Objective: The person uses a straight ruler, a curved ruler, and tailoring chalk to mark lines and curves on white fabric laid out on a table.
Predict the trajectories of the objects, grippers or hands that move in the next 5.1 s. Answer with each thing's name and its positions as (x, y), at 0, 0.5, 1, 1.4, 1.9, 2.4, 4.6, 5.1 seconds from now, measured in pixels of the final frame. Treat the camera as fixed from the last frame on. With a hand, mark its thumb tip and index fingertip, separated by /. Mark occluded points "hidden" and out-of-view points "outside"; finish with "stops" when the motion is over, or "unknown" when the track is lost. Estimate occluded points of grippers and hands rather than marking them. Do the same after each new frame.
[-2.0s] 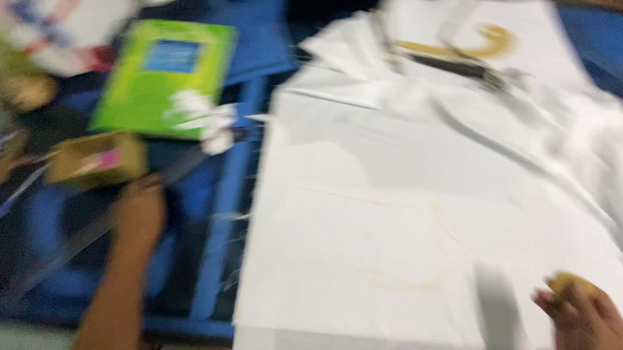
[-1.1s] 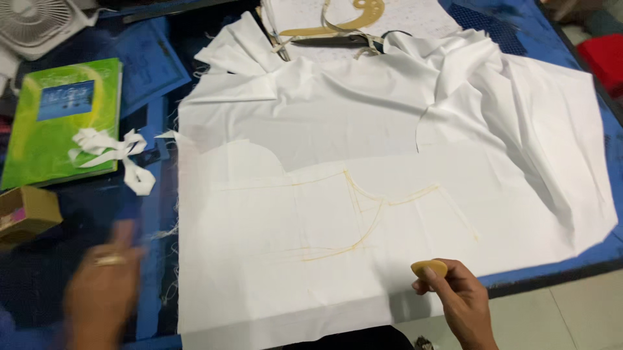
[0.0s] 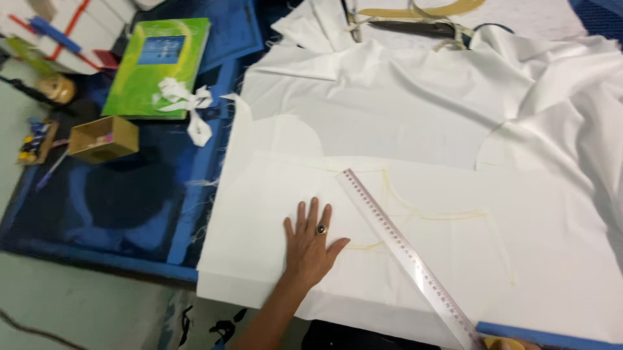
clear straight ruler: (414, 264) (481, 274) (416, 252) (363, 265) (347, 264) (371, 258) hidden (485, 215)
yellow tailor's chalk: (504, 344) outside outside (508, 321) (548, 285) (464, 285) stops
left hand: (347, 239)/(327, 206) (349, 240)/(333, 205) (408, 293)/(422, 273) (422, 307)/(429, 302) (376, 263)/(382, 245) (364, 258)/(402, 236) (437, 272)/(432, 242) (422, 254)/(422, 243)
right hand: (502, 324)/(502, 323) outside outside (512, 317)/(496, 314) (539, 279)/(532, 279) (520, 285)/(560, 292) unknown

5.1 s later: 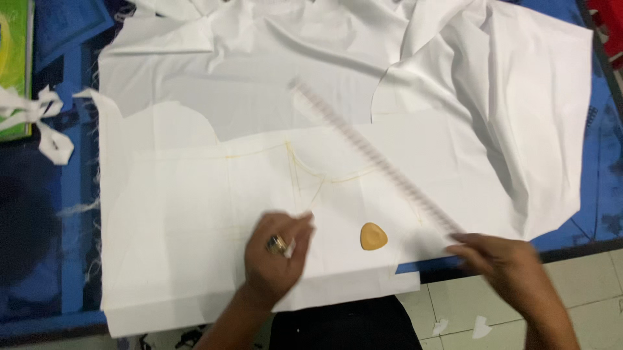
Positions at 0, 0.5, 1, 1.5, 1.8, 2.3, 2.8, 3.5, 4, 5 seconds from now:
clear straight ruler: (382, 165) (343, 209) (284, 251) (277, 238) (269, 237) (276, 231) (283, 215) (278, 220) (273, 222) (266, 225)
yellow tailor's chalk: (373, 236) (373, 236) (373, 236) (369, 238) (384, 233) (484, 150) (424, 208) (405, 237) (406, 243) (410, 149)
left hand: (312, 227)/(310, 216) (307, 256)/(305, 248) (307, 253)/(291, 216) (305, 219)/(292, 202) (300, 210)/(287, 205) (308, 204)/(293, 207) (320, 189)/(303, 198) (316, 192)/(298, 201) stops
right hand: (453, 256)/(448, 244) (380, 243)/(374, 217) (369, 246)/(371, 231) (369, 254)/(377, 231) (379, 230)/(383, 229) (494, 143)/(485, 148) (419, 205)/(418, 208) (398, 237)/(400, 241) (402, 247)/(404, 255) (411, 153)/(412, 163)

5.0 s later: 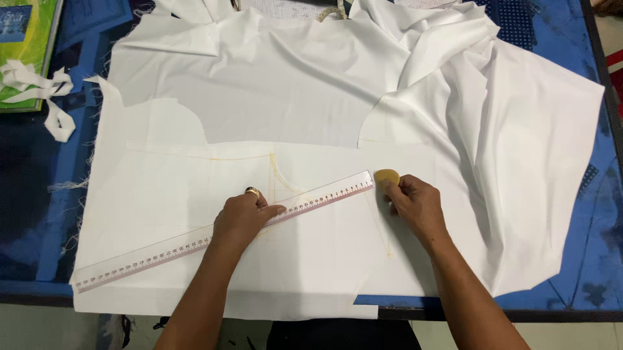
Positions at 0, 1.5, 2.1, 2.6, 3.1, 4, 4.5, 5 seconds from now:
clear straight ruler: (230, 231) (261, 284) (260, 287) (254, 286) (248, 200) (386, 245) stops
yellow tailor's chalk: (386, 179) (431, 235) (424, 237) (408, 249) (495, 299) (443, 322) (442, 320) (443, 309)
left hand: (281, 209)/(264, 215) (304, 264)/(286, 272) (303, 265)/(285, 274) (301, 265)/(281, 274) (219, 195)/(212, 183) (376, 229)/(368, 197) (384, 238)/(369, 194) (388, 240)/(370, 196)
right hand: (387, 184)/(388, 194) (429, 237)/(423, 238) (421, 240)/(416, 245) (406, 257)/(418, 269) (483, 306)/(489, 312) (444, 325)/(437, 319) (444, 322)/(435, 319) (441, 311)/(442, 304)

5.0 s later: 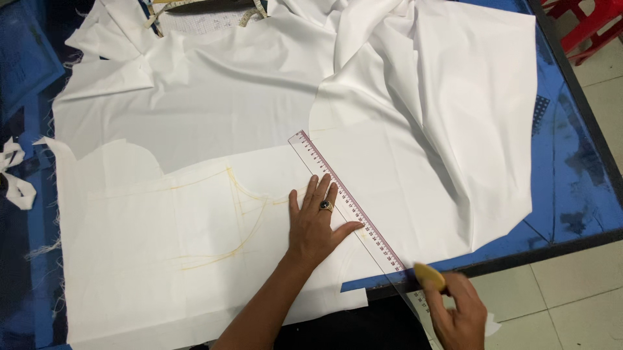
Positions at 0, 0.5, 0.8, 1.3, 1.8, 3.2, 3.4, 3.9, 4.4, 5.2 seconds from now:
clear straight ruler: (363, 230) (362, 227) (357, 225) (360, 224) (366, 219) (355, 246) (355, 246) (359, 248) (463, 216) (351, 201)
yellow tailor's chalk: (428, 277) (384, 224) (358, 194) (374, 211) (440, 299) (368, 221) (367, 219) (400, 331) (470, 344) (392, 324)
left hand: (361, 224)/(333, 186) (362, 224)/(333, 185) (359, 226)/(333, 186) (361, 225)/(332, 186) (360, 221)/(335, 186) (359, 255)/(353, 218) (359, 255)/(352, 218) (359, 251)/(352, 219) (259, 237)/(236, 204) (254, 246)/(228, 213)
right hand: (426, 280)/(427, 273) (383, 233)/(388, 214) (358, 200)/(362, 182) (373, 219)/(374, 199) (441, 300)/(436, 297) (369, 224)/(371, 224) (368, 223)/(370, 222) (400, 327)/(395, 326) (471, 344)/(466, 342) (392, 323)/(389, 320)

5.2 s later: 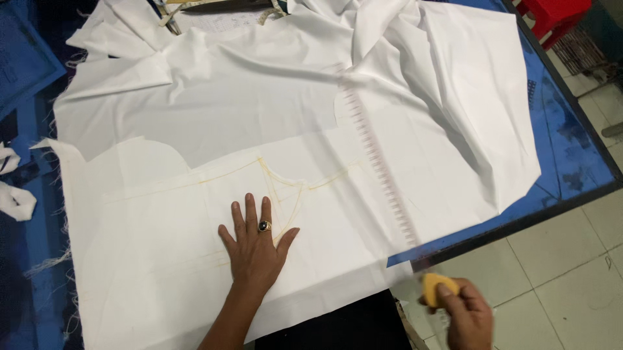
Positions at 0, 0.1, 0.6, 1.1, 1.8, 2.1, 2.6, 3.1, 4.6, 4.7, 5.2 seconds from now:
clear straight ruler: (382, 180) (340, 199) (276, 256) (313, 277) (299, 198) (291, 196) (290, 196) stops
yellow tailor's chalk: (440, 289) (414, 293) (374, 285) (406, 254) (431, 157) (426, 153) (424, 156) (418, 155) (306, 172) (307, 173) (367, 151)
left hand: (293, 231)/(264, 200) (289, 231)/(262, 202) (254, 262)/(249, 253) (190, 309)/(154, 320) (165, 241)/(140, 248) (169, 239)/(150, 242) (170, 240)/(152, 240) (169, 240)/(151, 240) (334, 210)/(310, 187) stops
right hand: (440, 288)/(436, 287) (415, 290)/(410, 287) (375, 283)/(364, 278) (409, 249)/(395, 256) (431, 153)/(430, 155) (426, 149)/(425, 153) (425, 153)/(426, 157) (418, 152)/(417, 154) (307, 172)/(303, 172) (309, 173)/(305, 172) (373, 152)/(365, 149)

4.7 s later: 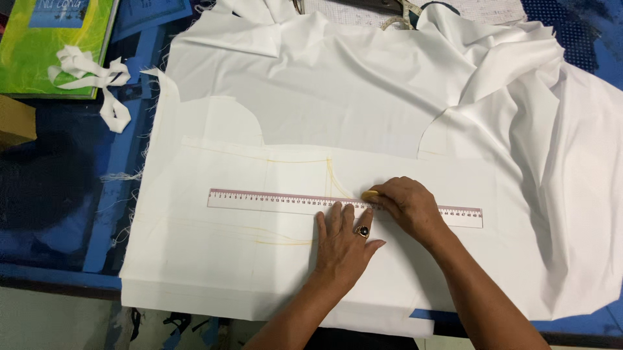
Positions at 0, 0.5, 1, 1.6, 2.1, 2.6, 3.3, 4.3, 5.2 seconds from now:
clear straight ruler: (344, 208) (342, 207) (342, 209) (342, 211) (315, 208) (313, 219) (314, 220) (316, 217) (316, 212)
yellow tailor's chalk: (372, 195) (439, 199) (513, 205) (487, 213) (386, 317) (331, 329) (404, 307) (390, 257) (341, 160)
white fabric piece with chalk outline: (305, 241) (305, 241) (305, 241) (305, 241) (305, 241) (305, 241) (305, 241) (301, 236) (267, 226)
left hand: (382, 240)/(368, 209) (380, 240)/(368, 210) (335, 211)/(330, 203) (294, 216)/(309, 209) (276, 199)/(264, 168) (297, 204)/(299, 168) (314, 211)/(318, 176) (317, 207)/(322, 170) (303, 194)/(325, 178)
right hand: (373, 197)/(369, 193) (446, 202)/(439, 196) (514, 212)/(506, 203) (488, 220)/(479, 211) (388, 318)/(378, 303) (330, 326)/(327, 310) (403, 308)/(404, 307) (389, 256)/(390, 258) (342, 161)/(345, 166)

